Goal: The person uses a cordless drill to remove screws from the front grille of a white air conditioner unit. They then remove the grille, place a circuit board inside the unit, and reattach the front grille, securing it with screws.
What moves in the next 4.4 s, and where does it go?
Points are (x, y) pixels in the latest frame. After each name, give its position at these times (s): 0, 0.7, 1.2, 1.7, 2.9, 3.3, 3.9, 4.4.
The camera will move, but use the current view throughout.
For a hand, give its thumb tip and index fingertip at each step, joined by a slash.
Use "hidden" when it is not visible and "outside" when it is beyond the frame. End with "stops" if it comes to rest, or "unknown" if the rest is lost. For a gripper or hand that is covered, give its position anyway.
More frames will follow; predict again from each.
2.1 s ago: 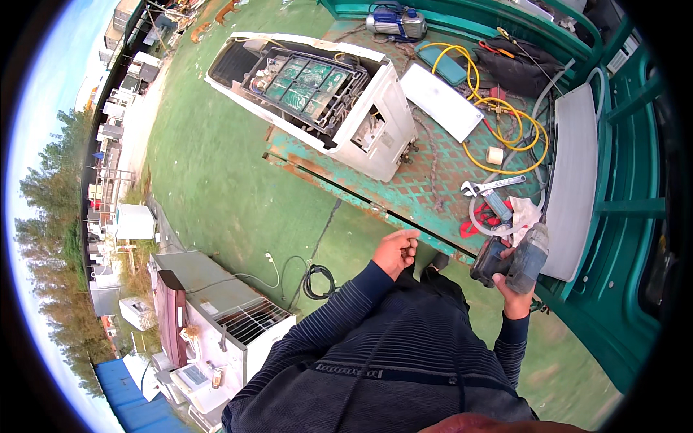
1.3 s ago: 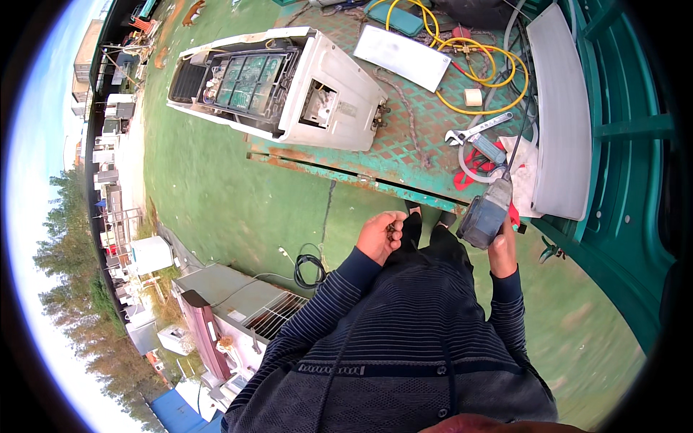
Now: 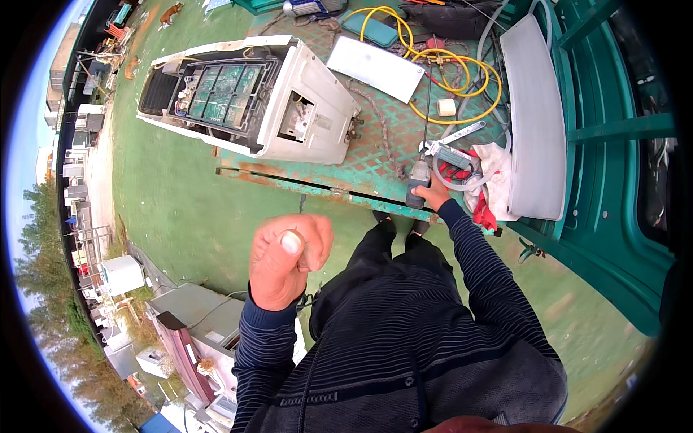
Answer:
long black screwdriver bit: (427, 117) hidden hidden hidden (383, 119) (383, 119) hidden hidden
metal circuit board cover with foam strip: (376, 68) hidden hidden hidden (386, 46) outside (194, 100) (217, 92)
left hand: (284, 234)/(312, 265) outside/(237, 294) (301, 354)/(233, 258) (356, 228)/(247, 201) (247, 226)/(262, 258) (195, 173)/(205, 196) (151, 94)/(165, 101) (188, 84)/(189, 84)
right hand: (413, 188)/(418, 169) (423, 188)/(433, 182) (430, 183)/(452, 172) (402, 133)/(419, 118) (412, 40)/(416, 46) outside (260, 92)/(230, 81) (279, 90)/(250, 84)

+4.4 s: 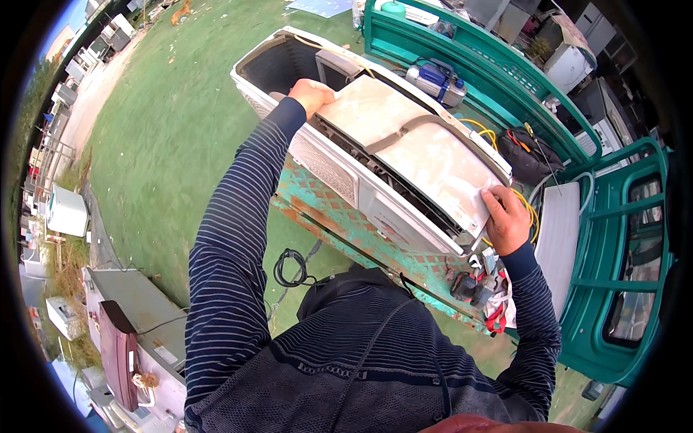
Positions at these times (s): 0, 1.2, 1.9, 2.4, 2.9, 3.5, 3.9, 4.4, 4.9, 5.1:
metal circuit board cover with foam strip: (412, 149) (405, 154) (407, 154) (408, 154) (419, 158) stops
left hand: (338, 94)/(336, 94) (334, 80)/(332, 84) (315, 112)/(309, 117) (314, 115)/(303, 118) (327, 127)/(331, 137) (424, 238)/(421, 238) (440, 239)/(434, 230) (455, 242)/(447, 236) (459, 245)/(455, 242) (461, 246)/(457, 243)
right hand: (495, 209)/(487, 192) (465, 240)/(488, 206) (469, 238)/(490, 209) (466, 240)/(482, 211) (470, 236)/(484, 214) (501, 250)/(506, 242) (493, 183)/(498, 179) (484, 184)/(495, 177) stops

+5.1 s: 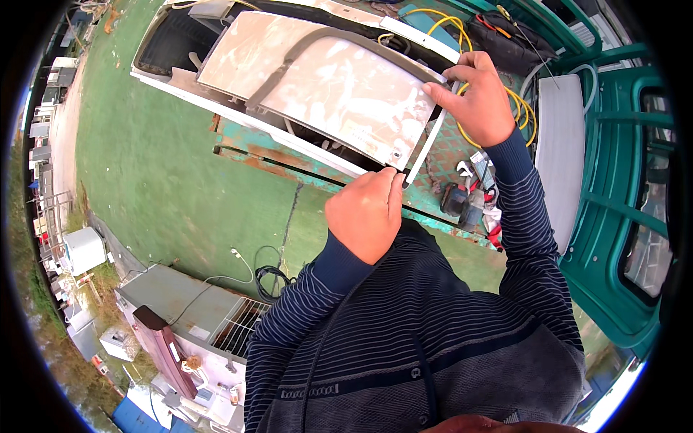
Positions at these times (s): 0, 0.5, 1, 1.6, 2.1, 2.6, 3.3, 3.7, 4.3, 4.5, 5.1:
cordless drill: (460, 205) (460, 205) (460, 205) (457, 206) (490, 205) (519, 253) (541, 283) (537, 273) (542, 271) (548, 275) (577, 258)
long black screwdriver bit: hidden hidden (480, 161) (478, 142) (465, 128) (505, 130) (488, 143) (476, 147) (469, 149) (477, 151) (496, 146)
handful of small screws: hidden hidden (380, 250) (411, 234) (422, 220) (456, 207) hidden hidden hidden hidden hidden
left hand: (399, 180)/(394, 177) (389, 180)/(386, 170) (380, 238)/(391, 222) (403, 214)/(414, 208) (413, 208)/(432, 192) (456, 188)/(478, 183) (443, 82)/(470, 83) (393, 55)/(426, 56) (369, 55)/(402, 59) (374, 57)/(405, 67) (371, 87)/(405, 93)
right hand: (433, 90)/(451, 75) (440, 88)/(458, 65) (498, 212)/(503, 208) (463, 199)/(456, 192) (476, 204)/(481, 197) (499, 241)/(506, 234) (520, 285)/(519, 252) (513, 273)/(518, 250) (520, 271)/(521, 251) (530, 270)/(528, 253) (575, 240)/(583, 230)

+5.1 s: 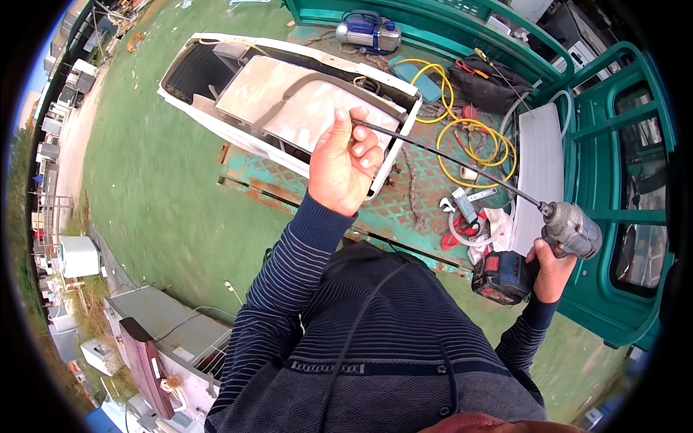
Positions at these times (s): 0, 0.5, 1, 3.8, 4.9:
cordless drill: (545, 249) (628, 245) (661, 220) (598, 199) (440, 207)
long black screwdriver bit: (452, 160) (480, 182) (475, 161) (354, 116) (348, 114)
left hand: (338, 110)/(362, 114) (371, 171)/(383, 159) (374, 171)/(377, 156) (328, 220)/(334, 218) (342, 102)/(337, 115)
right hand: (543, 236)/(553, 229) (611, 239)/(642, 207) unknown

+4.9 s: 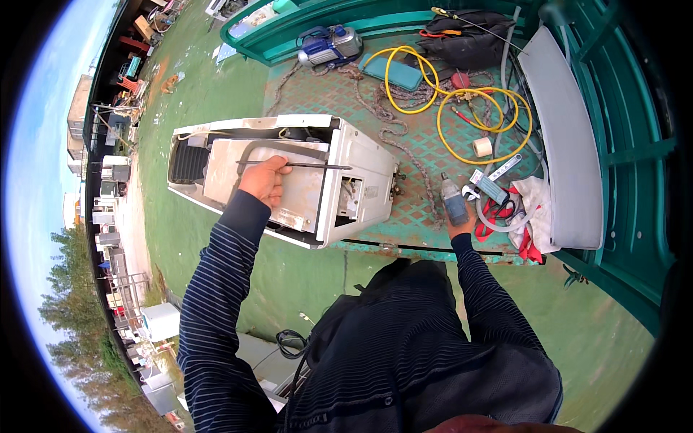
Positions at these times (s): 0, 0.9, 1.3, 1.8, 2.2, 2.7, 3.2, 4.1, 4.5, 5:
long black screwdriver bit: (295, 165) (311, 331) (305, 378) (313, 393) (294, 366) (292, 328) (298, 312) (272, 275) (273, 309) (282, 325)
white air conditioner top panel: (565, 139) (565, 139) (565, 139) (565, 139) (565, 139) (563, 149) (552, 134) (496, 15) (303, 20) (228, 88)
left hand: (284, 157)/(285, 171) (294, 328)/(305, 333) (291, 377)/(299, 380) (301, 389)/(306, 393) (285, 358)/(291, 364) (283, 319)/(292, 330) (290, 300)/(298, 311) (264, 266)/(269, 279) (265, 301)/(271, 310) (274, 319)/(280, 326)
right hand: (445, 211)/(456, 199) (470, 244)/(474, 243) (386, 280)/(390, 280) (361, 344)/(363, 331) (373, 322)/(377, 308) (586, 226)/(605, 228) (578, 190)/(582, 198) (624, 190)/(632, 186) (332, 11)/outside (205, 105)/(206, 96)

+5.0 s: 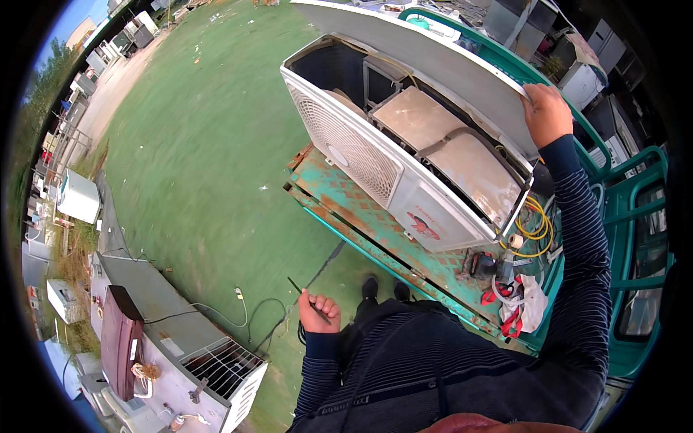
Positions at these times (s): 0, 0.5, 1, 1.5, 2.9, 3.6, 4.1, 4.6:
long black screwdriver bit: (309, 301) (323, 266) (272, 158) (273, 75) (271, 76) (281, 73) (283, 79) (267, 77)
white air conditioner top panel: (439, 65) (428, 104) (409, 110) (388, 98) (394, 107) (351, 87) (357, 90) (411, 119)
left hand: (303, 290)/(312, 302) (316, 252)/(324, 267) (267, 143)/(278, 143) (285, 60)/(286, 70) (283, 64)/(285, 71) (295, 62)/(296, 71) (298, 67)/(299, 74) (281, 65)/(274, 75)
right hand: (524, 95)/(529, 94) (499, 184)/(498, 165) (493, 212)/(500, 201) (480, 243)/(520, 221) (428, 189)/(452, 167) (369, 2)/(380, 22) (347, 27)/(359, 48) (501, 174)/(494, 195)

